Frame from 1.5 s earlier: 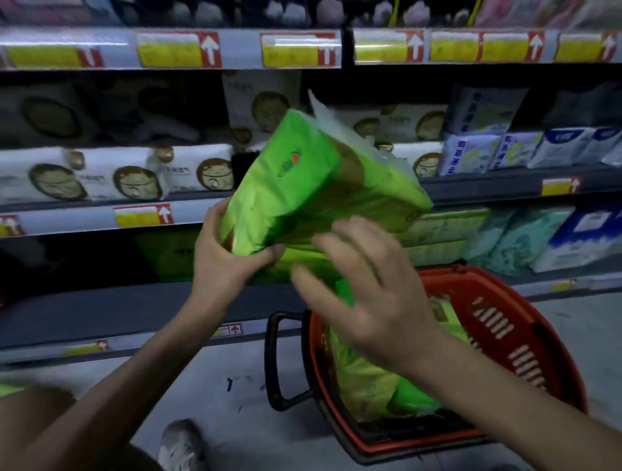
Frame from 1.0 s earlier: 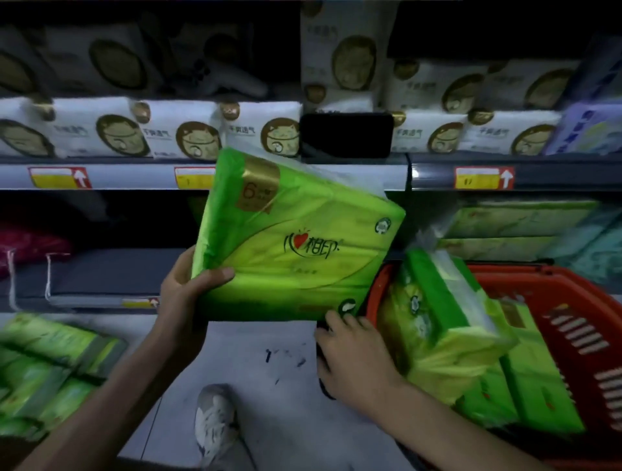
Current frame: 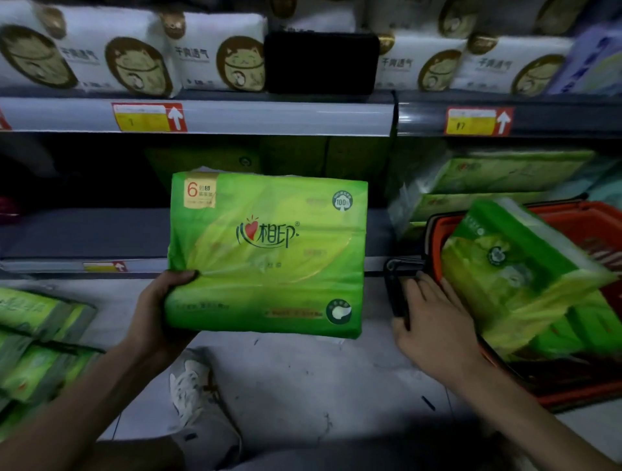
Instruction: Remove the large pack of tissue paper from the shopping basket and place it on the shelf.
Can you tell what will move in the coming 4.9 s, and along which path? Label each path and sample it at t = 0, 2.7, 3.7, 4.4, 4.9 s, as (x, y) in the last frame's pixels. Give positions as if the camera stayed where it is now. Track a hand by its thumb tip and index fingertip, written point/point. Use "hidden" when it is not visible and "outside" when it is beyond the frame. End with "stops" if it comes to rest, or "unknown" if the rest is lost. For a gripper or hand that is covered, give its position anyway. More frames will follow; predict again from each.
green six-pack of tissues with gold label: (267, 253) (321, 242) (260, 246) (282, 235) (323, 198)
red shopping basket with black handles: (535, 306) (486, 303) stops
left hand: (193, 273)/(210, 265) (226, 262)/(237, 234) (176, 250)/(192, 231) (208, 275)/(222, 256) (250, 222)/(262, 206)
right hand: (405, 322)/(410, 304) (396, 267)/(401, 225) (311, 254)/(308, 257) (304, 264)/(332, 244) (335, 222)/(363, 212)

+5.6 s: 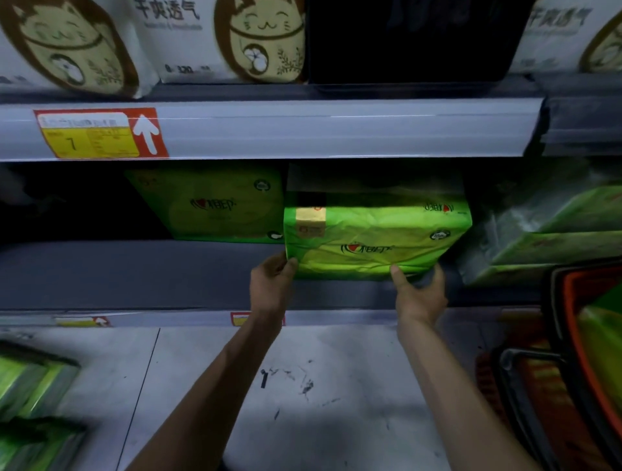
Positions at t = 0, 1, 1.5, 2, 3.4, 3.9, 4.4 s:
green six-pack of tissues with gold label: (374, 236) (365, 213) (359, 207) (358, 204) (369, 206) stops
long light-green tissue pack with orange stripe: (603, 354) (603, 354) (603, 354) (603, 354) (603, 354) (594, 351) (578, 344)
left hand: (294, 262)/(296, 253) (320, 266)/(301, 250) (320, 259)/(300, 240) (324, 251)/(318, 228) outside outside outside
right hand: (392, 266)/(427, 255) (372, 257)/(394, 245) (370, 261)/(382, 242) (365, 261)/(382, 237) outside outside outside

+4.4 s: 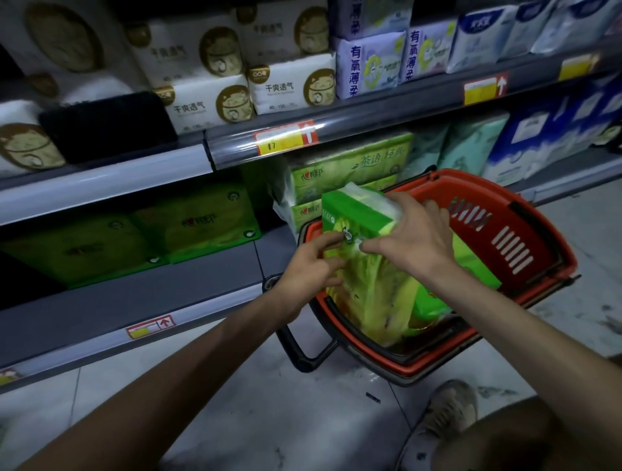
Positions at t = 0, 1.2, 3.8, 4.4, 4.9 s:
long light-green tissue pack with orange stripe: (369, 267) (298, 281) (219, 337) (248, 323) (269, 311)
left hand: (342, 260)/(343, 232) (209, 292)/(234, 290) (155, 300)/(171, 322) (135, 315)/(157, 317) (104, 290)/(126, 306)
right hand: (356, 243)/(389, 193) (265, 363)/(222, 379) (185, 340)/(205, 283) (207, 319)/(245, 266) (252, 288)/(229, 303)

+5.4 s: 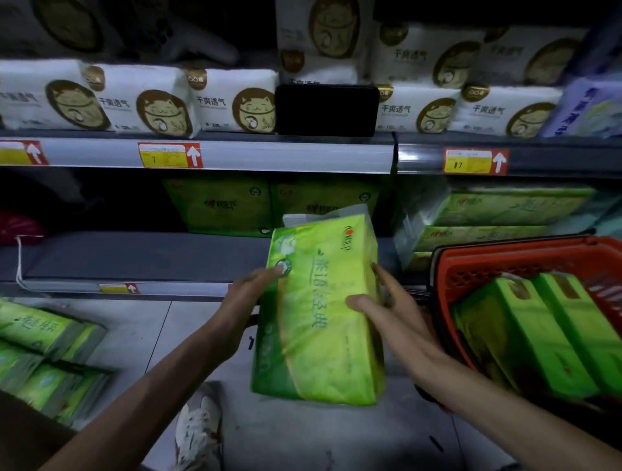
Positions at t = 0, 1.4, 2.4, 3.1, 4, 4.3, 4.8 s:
green six-pack of tissues with gold label: (324, 199) (324, 199) (319, 205) (311, 202) stops
long light-green tissue pack with orange stripe: (319, 309) (389, 249) (387, 250) (390, 243) (386, 229) stops
left hand: (281, 266)/(290, 276) (363, 238)/(371, 238) (302, 212)/(335, 192) (343, 229)/(336, 212) (378, 273)/(363, 231) (381, 265)/(361, 225) (385, 282)/(363, 233)
right hand: (346, 300)/(358, 265) (368, 225)/(404, 209) (373, 241)/(405, 219) (374, 222)/(391, 214) (398, 258)/(386, 234) (393, 242)/(383, 211) (395, 274)/(385, 221)

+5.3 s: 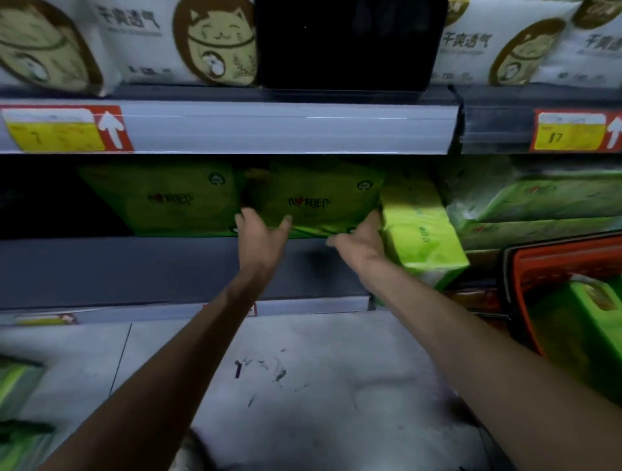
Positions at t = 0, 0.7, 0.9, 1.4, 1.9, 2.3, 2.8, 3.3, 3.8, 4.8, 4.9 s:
green six-pack of tissues with gold label: (311, 199) (304, 200) (298, 200) (301, 199) (306, 201) (306, 201) (305, 200) (303, 199) (322, 205) stops
long light-green tissue pack with orange stripe: (420, 233) (420, 233) (420, 233) (420, 233) (410, 231) (409, 224) (421, 244) stops
green six-pack of tissues with gold label: (581, 330) (581, 330) (581, 330) (581, 330) (581, 330) (581, 330) (581, 330) (581, 330) (581, 330) (616, 369) (599, 367)
left hand: (289, 222)/(262, 214) (265, 210)/(227, 192) (265, 210)/(220, 196) (269, 220)/(240, 204) (396, 257)/(405, 289) (389, 249)/(399, 264) (296, 229)/(275, 199) (297, 237)/(279, 213) (316, 254)/(302, 194) outside outside
right hand: (324, 243)/(364, 213) (337, 242)/(361, 204) (330, 240)/(352, 206) (335, 241)/(344, 216) (389, 270)/(430, 218) (397, 259)/(430, 210) (353, 259)/(352, 218) (329, 245)/(330, 205) (361, 261)/(355, 203) outside outside

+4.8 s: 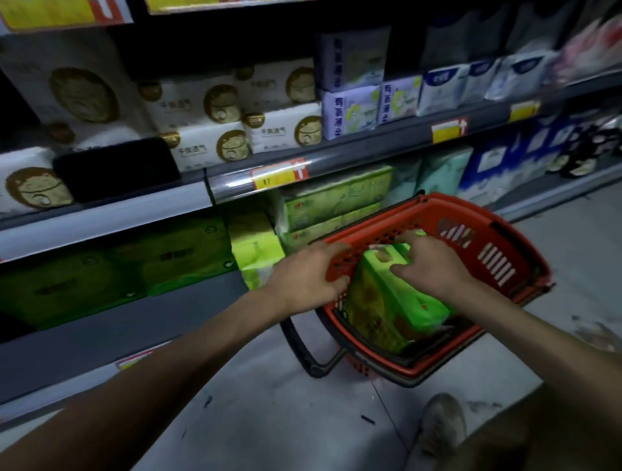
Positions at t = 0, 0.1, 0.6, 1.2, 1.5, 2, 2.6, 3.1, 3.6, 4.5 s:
green six-pack of tissues with gold label: (394, 296) (392, 299) (381, 299) (377, 298) (380, 298) (389, 281) (375, 274) (340, 216) (270, 298) (220, 330)
left hand: (349, 275)/(350, 238) (366, 286)/(368, 251) (375, 305)/(375, 285) (369, 298)/(366, 286) (368, 296)/(364, 286) (378, 276)/(368, 227) (378, 277)/(391, 216) (326, 209)/(305, 174) (174, 315)/(199, 299) (116, 376)/(141, 354)
right hand: (389, 269)/(397, 246) (396, 284)/(402, 255) (394, 309)/(417, 282) (375, 322)/(411, 274) (380, 317)/(408, 279) (383, 279)/(414, 237) (403, 273)/(406, 205) (426, 193)/(474, 173) (314, 274)/(308, 255) (224, 341)/(219, 264)

